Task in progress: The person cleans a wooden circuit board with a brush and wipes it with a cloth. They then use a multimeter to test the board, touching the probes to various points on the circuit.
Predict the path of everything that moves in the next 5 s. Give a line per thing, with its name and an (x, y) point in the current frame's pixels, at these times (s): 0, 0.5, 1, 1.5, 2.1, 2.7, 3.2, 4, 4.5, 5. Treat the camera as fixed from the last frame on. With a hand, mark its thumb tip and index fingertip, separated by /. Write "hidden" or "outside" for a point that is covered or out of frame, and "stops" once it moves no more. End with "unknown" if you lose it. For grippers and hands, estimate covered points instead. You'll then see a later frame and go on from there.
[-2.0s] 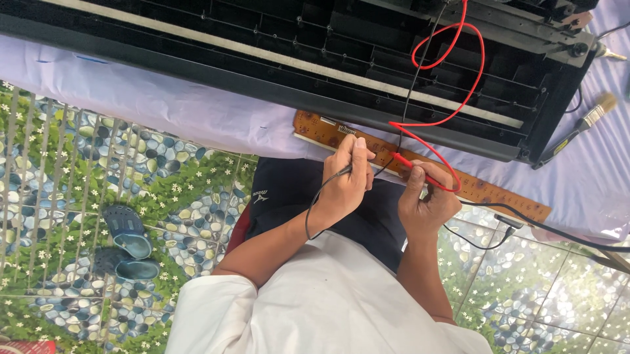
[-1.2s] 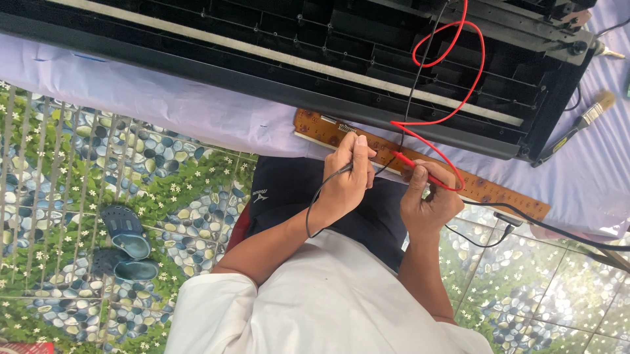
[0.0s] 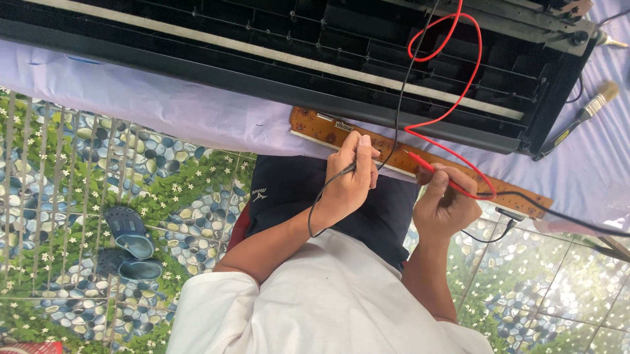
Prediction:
black multimeter probe: (355, 165) (357, 166) (356, 170) (368, 173) (374, 170) (376, 170) (377, 170) (386, 172) (378, 169) (373, 184)
red multimeter probe: (431, 168) (423, 167) (425, 167) (439, 171) (443, 172) (439, 172) (438, 172) (445, 175) stops
left hand: (363, 140)/(377, 161) (366, 139)/(380, 161) (364, 143)/(379, 164) (379, 147)/(390, 167) (383, 145)/(394, 163) (386, 145)/(396, 163) (387, 146)/(397, 164) (401, 148)/(407, 168) (379, 146)/(400, 153) (386, 167)/(380, 186)
right hand: (442, 170)/(437, 167) (432, 163)/(428, 163) (435, 166)/(431, 166) (449, 170)/(445, 169) (453, 170)/(447, 168) (446, 170)/(442, 169) (446, 170)/(441, 169) (455, 176)/(448, 174) stops

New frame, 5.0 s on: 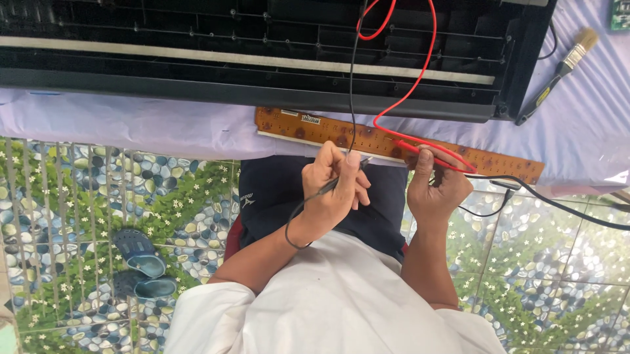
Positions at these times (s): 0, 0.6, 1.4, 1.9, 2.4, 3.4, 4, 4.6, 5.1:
black multimeter probe: (345, 175) (361, 189) (413, 170) (350, 205) (346, 172) (350, 154) (347, 152) (345, 154) (328, 160)
red multimeter probe: (421, 153) (422, 157) (473, 162) (398, 175) (532, 179) (422, 154) (511, 163) (511, 159) (550, 154)
long brown circuit board: (396, 145) (396, 145) (396, 145) (396, 145) (396, 145) (396, 145) (396, 145) (378, 141) (382, 150)
left hand: (354, 155)/(353, 176) (370, 161)/(375, 184) (307, 195)/(311, 223) (371, 197)/(351, 198) (347, 153)/(334, 180) (356, 134)/(358, 165) (352, 134)/(343, 160) (345, 134)/(338, 161) (329, 139)/(323, 166)
right hand: (430, 151)/(425, 149) (432, 171)/(417, 162) (432, 167)/(448, 182) (373, 202)/(388, 205) (565, 175)/(527, 177) (441, 151)/(430, 153) (547, 166)/(521, 169) (550, 161)/(529, 164) (587, 163)/(566, 162)

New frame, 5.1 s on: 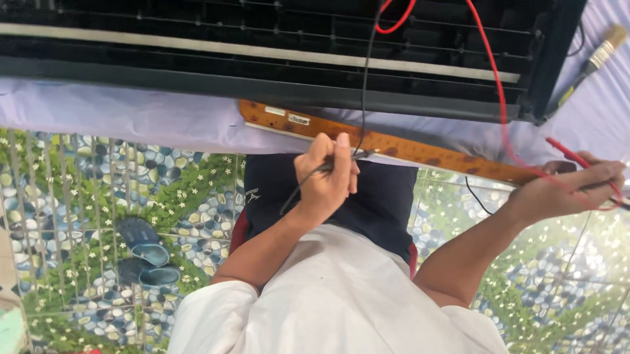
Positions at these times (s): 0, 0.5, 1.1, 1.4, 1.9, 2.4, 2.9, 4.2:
black multimeter probe: (343, 160) (341, 167) (325, 153) (320, 156) (342, 161) (311, 152) (305, 151) (299, 151)
red multimeter probe: (573, 156) (534, 142) (457, 151) (541, 185) (405, 195) (389, 141) (368, 137) (361, 133)
long brown circuit board: (396, 148) (359, 138) (345, 132) stops
left hand: (344, 139)/(337, 166) (345, 147)/(336, 172) (325, 134)/(320, 160) (320, 136)/(318, 162) (349, 140)/(353, 170) (308, 131)/(320, 160) (303, 132)/(312, 161) (295, 134)/(305, 160)
right hand: (614, 167)/(590, 165) (576, 151)/(561, 147) (485, 162)/(476, 163) (562, 183)/(542, 188) (427, 205)/(425, 198) (398, 144)/(395, 139) (374, 138)/(372, 135) (369, 135)/(366, 131)

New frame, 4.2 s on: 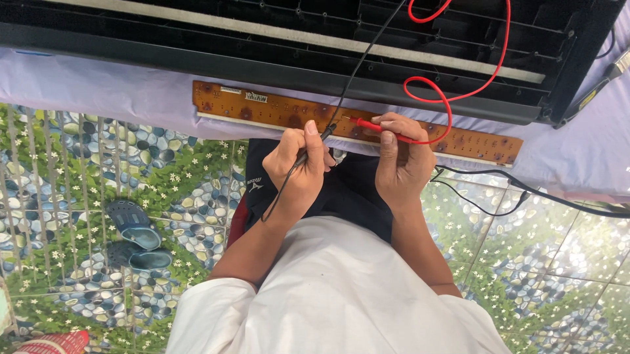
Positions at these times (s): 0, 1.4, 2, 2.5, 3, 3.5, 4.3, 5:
black multimeter probe: (314, 145) (325, 145) (324, 145) (323, 145) (332, 146) (333, 144) (338, 146) (340, 145)
red multimeter probe: (380, 129) (390, 131) (389, 131) (389, 132) (399, 135) (399, 132) (408, 136) (407, 136)
left hand: (311, 125)/(319, 154) (325, 126)/(327, 159) (323, 125)/(327, 158) (323, 125)/(325, 158) (331, 125)/(334, 158) (334, 125)/(335, 158) (340, 125)/(341, 158) (344, 125)/(345, 156)
right hand: (389, 131)/(385, 127) (402, 133)/(396, 128) (401, 134)/(395, 127) (401, 133)/(395, 127) (412, 137)/(407, 131) (411, 135)/(406, 128) (420, 139)/(415, 134) (420, 137)/(415, 132)

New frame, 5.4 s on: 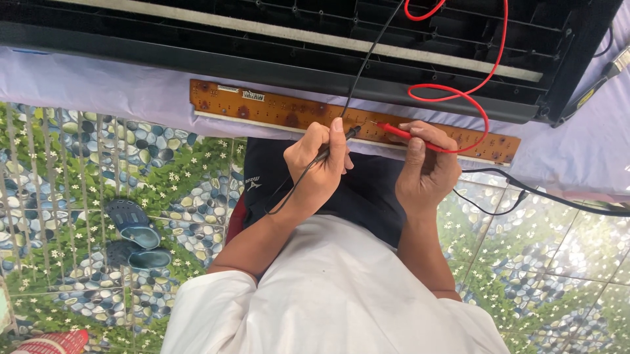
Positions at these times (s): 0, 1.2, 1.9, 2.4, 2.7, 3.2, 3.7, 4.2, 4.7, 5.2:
black multimeter probe: (337, 144) (347, 145) (355, 144) (355, 145) (359, 145) (366, 144) (367, 145) (375, 144) stops
red multimeter probe: (407, 135) (415, 137) (421, 138) (422, 139) (434, 140) (431, 140) (437, 142) (440, 142) (442, 142) (446, 142)
left hand: (339, 124)/(341, 154) (350, 124)/(351, 155) (361, 124)/(360, 155) (362, 124)/(359, 155) (365, 123)/(362, 155) (374, 124)/(369, 155) (375, 125)/(368, 158) (386, 125)/(377, 157) stops
right hand: (420, 137)/(416, 132) (428, 140)/(423, 134) (435, 142)/(430, 135) (437, 142)/(433, 135) (450, 145)/(446, 139) (445, 144)/(441, 138) (452, 147)/(448, 140) (455, 145)/(451, 141) (457, 146)/(453, 140) (462, 146)/(458, 141)

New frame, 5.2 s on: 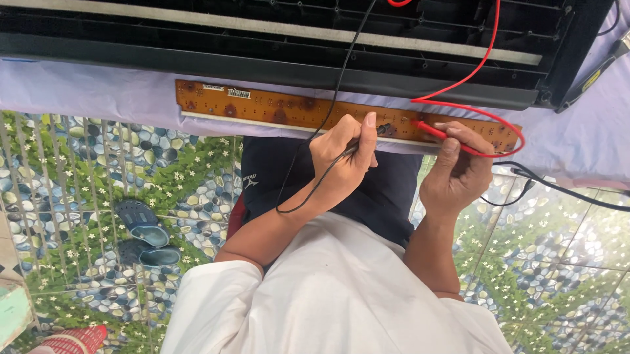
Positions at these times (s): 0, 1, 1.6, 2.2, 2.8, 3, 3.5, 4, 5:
black multimeter probe: (366, 140) (374, 140) (378, 141) (377, 140) (377, 140) (379, 140) (387, 138) (386, 138) (409, 138)
red multimeter probe: (440, 135) (441, 136) (446, 137) (444, 137) (444, 137) (449, 139) (450, 138) (452, 138) (471, 142)
left hand: (374, 121)/(367, 154) (384, 121)/(375, 154) (388, 121)/(377, 154) (388, 122)/(375, 154) (388, 122)/(377, 155) (389, 122)/(378, 155) (399, 121)/(384, 153) (398, 121)/(384, 153) (422, 122)/(400, 146)
right hand: (456, 138)/(452, 133) (456, 140)/(452, 134) (463, 142)/(459, 136) (459, 140)/(455, 134) (460, 140)/(456, 135) (467, 142)/(462, 138) (466, 142)/(461, 136) (468, 141)/(462, 136) (486, 148)/(484, 141)

